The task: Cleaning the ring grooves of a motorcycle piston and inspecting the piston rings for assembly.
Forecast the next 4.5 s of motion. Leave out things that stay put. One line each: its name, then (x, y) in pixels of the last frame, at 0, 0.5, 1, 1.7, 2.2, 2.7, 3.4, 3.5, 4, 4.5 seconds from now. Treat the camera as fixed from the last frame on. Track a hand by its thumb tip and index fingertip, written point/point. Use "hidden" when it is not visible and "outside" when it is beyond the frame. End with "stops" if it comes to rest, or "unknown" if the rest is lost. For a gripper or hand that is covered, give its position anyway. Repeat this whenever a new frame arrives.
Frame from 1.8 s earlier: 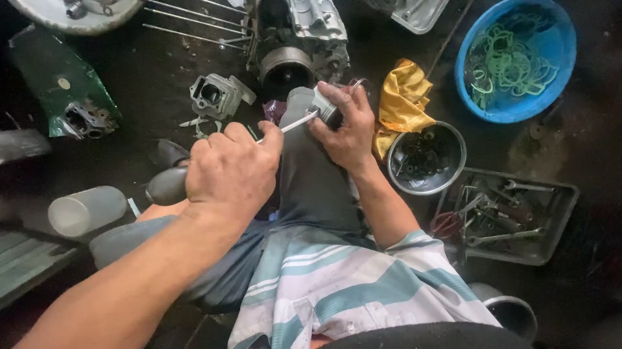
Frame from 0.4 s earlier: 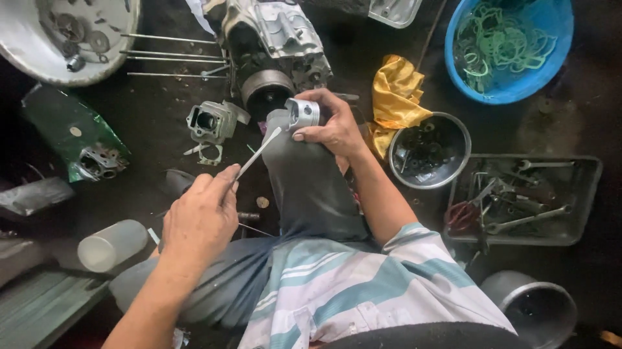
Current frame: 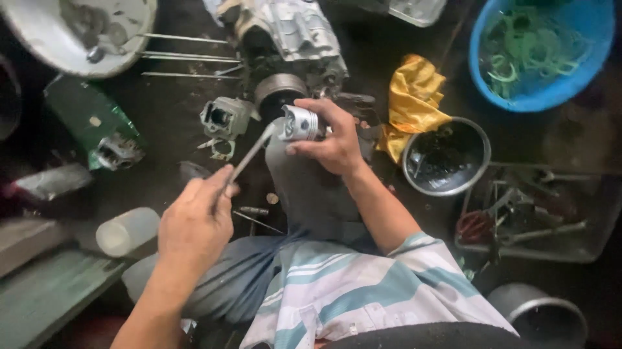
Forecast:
silver motorcycle piston: (300, 124) (112, 252) (108, 300) (108, 291) (104, 292) (112, 284) (120, 288) (119, 290) (118, 291) (123, 286)
black-handled flat screwdriver: (225, 184) (98, 334) outside (97, 340) (100, 338) (108, 334) (121, 335) (121, 338) (116, 343) (112, 341)
left hand: (226, 189)/(231, 171) (113, 298)/(97, 285) (115, 323)/(120, 306) (108, 304)/(123, 325) (107, 303)/(121, 307) (118, 302)/(125, 300) (115, 311)/(126, 300) (113, 312)/(124, 298) stops
right hand: (289, 150)/(299, 101) (141, 288)/(96, 235) (140, 316)/(91, 284) (133, 318)/(88, 275) (126, 321)/(79, 272) (139, 301)/(97, 256) (149, 298)/(112, 266) (153, 295)/(112, 265) (153, 300)/(108, 264) (147, 310)/(117, 268)

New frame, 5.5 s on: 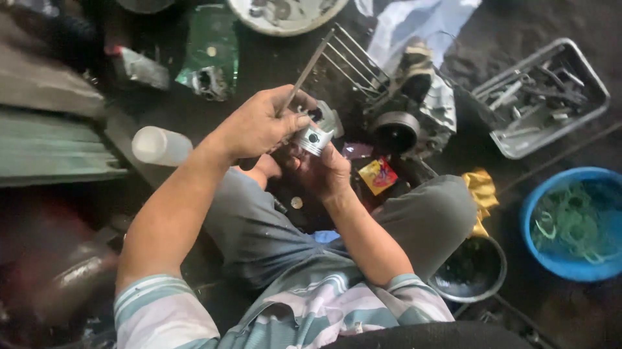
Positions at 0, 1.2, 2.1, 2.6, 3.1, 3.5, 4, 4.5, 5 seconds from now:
silver motorcycle piston: (313, 140) (302, 117) (285, 120) (294, 124) (352, 139) (461, 182) (379, 157) (347, 142) (335, 138)
black-handled flat screwdriver: (283, 110) (286, 96) (257, 76) (206, 157) (223, 161) (316, 179) (315, 180) (283, 168) (275, 155)
left hand: (309, 122)/(316, 116) (299, 96)/(296, 89) (264, 73)/(260, 83) (211, 155)/(212, 151) (221, 159)/(226, 199) (334, 215)/(315, 208) (313, 186)/(330, 168) (270, 174)/(290, 159) (264, 161)/(289, 144)
right hand: (326, 148)/(308, 126) (309, 126)/(294, 113) (292, 130)/(279, 107) (293, 135)/(297, 115) (349, 154)/(363, 121) (450, 203)/(464, 185) (377, 176)/(384, 151) (346, 163)/(350, 144) (326, 158)/(337, 145)

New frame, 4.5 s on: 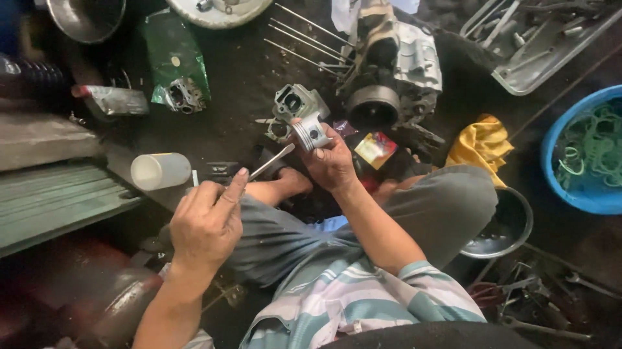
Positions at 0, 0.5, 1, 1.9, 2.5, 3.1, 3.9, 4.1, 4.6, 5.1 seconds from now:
silver motorcycle piston: (310, 133) (297, 131) (295, 132) (301, 131) (302, 138) (293, 147) (291, 135) (294, 137) (288, 145) (328, 114)
black-handled flat screwdriver: (243, 182) (229, 173) (228, 171) (239, 173) (247, 174) (265, 172) (258, 162) (247, 171) (255, 156) (221, 162)
left hand: (232, 192)/(247, 172) (219, 182)/(240, 158) (245, 162)/(236, 156) (251, 173)/(239, 173) (270, 177)/(256, 145) (295, 167)/(282, 138) (265, 163)/(248, 128) (285, 169)/(249, 134) (303, 165)/(278, 127) (257, 167)/(235, 119)
right hand: (313, 155)/(315, 134) (292, 155)/(301, 138) (279, 153)/(291, 140) (290, 150)/(300, 141) (304, 159)/(304, 133) (292, 165)/(286, 141) (305, 136)/(294, 130) (307, 138)/(295, 128) (309, 144)/(296, 134) (351, 105)/(313, 114)

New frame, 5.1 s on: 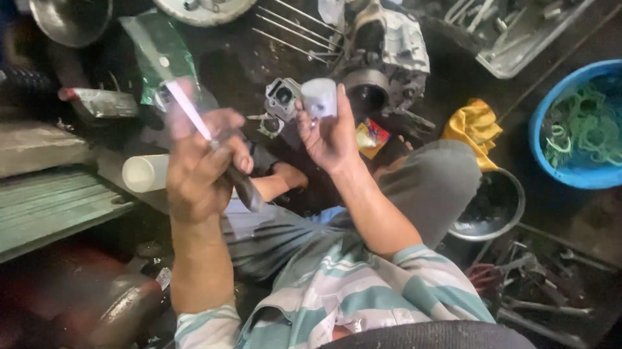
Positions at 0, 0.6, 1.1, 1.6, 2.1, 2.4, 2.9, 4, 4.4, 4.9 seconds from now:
silver motorcycle piston: (319, 98) (327, 96) (295, 160) (323, 151) (334, 143) (330, 141) (326, 141) (327, 144) stops
black-handled flat screwdriver: (214, 145) (288, 189) (283, 194) (290, 170) hidden hidden hidden (295, 146) stops
left hand: (250, 149)/(226, 103) (282, 203)/(290, 185) (283, 191)/(295, 184) (301, 162)/(304, 167) (313, 145)/(311, 156) (313, 145)/(307, 157) (308, 137)/(314, 154) (306, 142)/(302, 150) (301, 143)/(302, 146) (304, 141)/(303, 143)
right hand: (341, 87)/(303, 99) (356, 86)/(320, 86) (305, 185)/(299, 136) (322, 171)/(330, 130) (331, 164)/(343, 127) (329, 161)/(341, 123) (322, 160)/(340, 127) (328, 162)/(341, 120) (328, 167)/(341, 124) (328, 170)/(339, 127)

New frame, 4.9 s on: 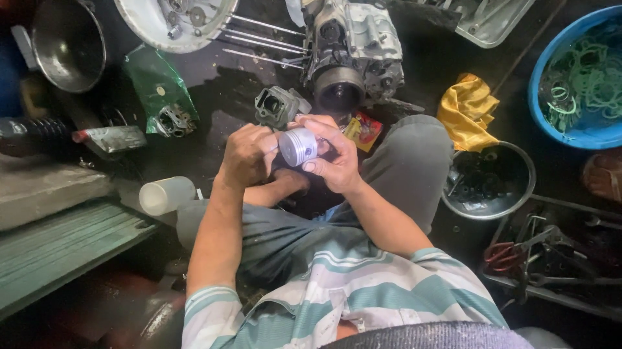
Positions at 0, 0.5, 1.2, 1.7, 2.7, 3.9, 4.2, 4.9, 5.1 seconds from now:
silver motorcycle piston: (297, 146) (301, 145) (302, 143) (303, 143) (295, 147) (317, 139) (322, 137) (325, 137) (322, 143)
black-handled flat screwdriver: (271, 153) (274, 152) (272, 151) (273, 146) hidden hidden (301, 146) (305, 150) hidden
left hand: (278, 142)/(279, 145) (285, 143)/(279, 148) (279, 146)/(277, 148) (277, 145)/(279, 145) (287, 152)/(287, 149) (307, 151)/(308, 154) (304, 146)/(310, 139) (313, 146)/(314, 144) (310, 142)/(311, 153)
right hand: (304, 167)/(306, 123) (309, 165)/(312, 113) (313, 161)/(307, 114) (315, 160)/(303, 113) (298, 166)/(302, 121) (333, 127)/(314, 125) (336, 123)/(317, 122) (339, 129)/(321, 127) (331, 143)/(317, 128)

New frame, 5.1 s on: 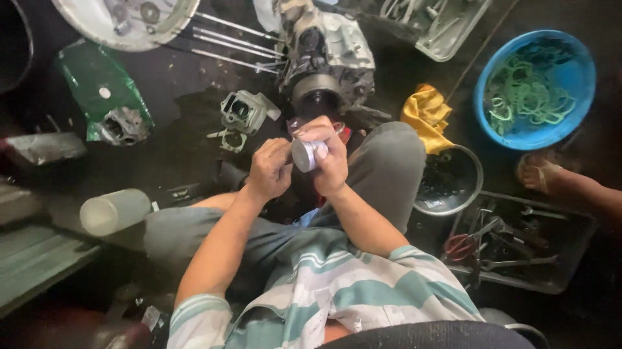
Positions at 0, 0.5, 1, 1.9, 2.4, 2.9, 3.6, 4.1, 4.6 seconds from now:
silver motorcycle piston: (308, 153) (303, 157) (303, 152) (299, 154) (297, 154) (298, 150) (289, 153) (283, 146) (282, 145)
left hand: (293, 152)/(294, 163) (300, 168)/(297, 156) (298, 162)/(295, 153) (301, 171)/(291, 151) (293, 161)/(288, 156) (276, 149)/(285, 154) (279, 157)/(277, 145) (259, 138)/(270, 136) (260, 139)/(267, 140)
right hand: (317, 153)/(301, 138) (292, 176)/(295, 141) (293, 173)/(299, 137) (285, 175)/(299, 134) (280, 175)/(303, 133) (282, 170)/(305, 130) (269, 179)/(291, 139) (271, 172)/(286, 131) (273, 172)/(285, 129)

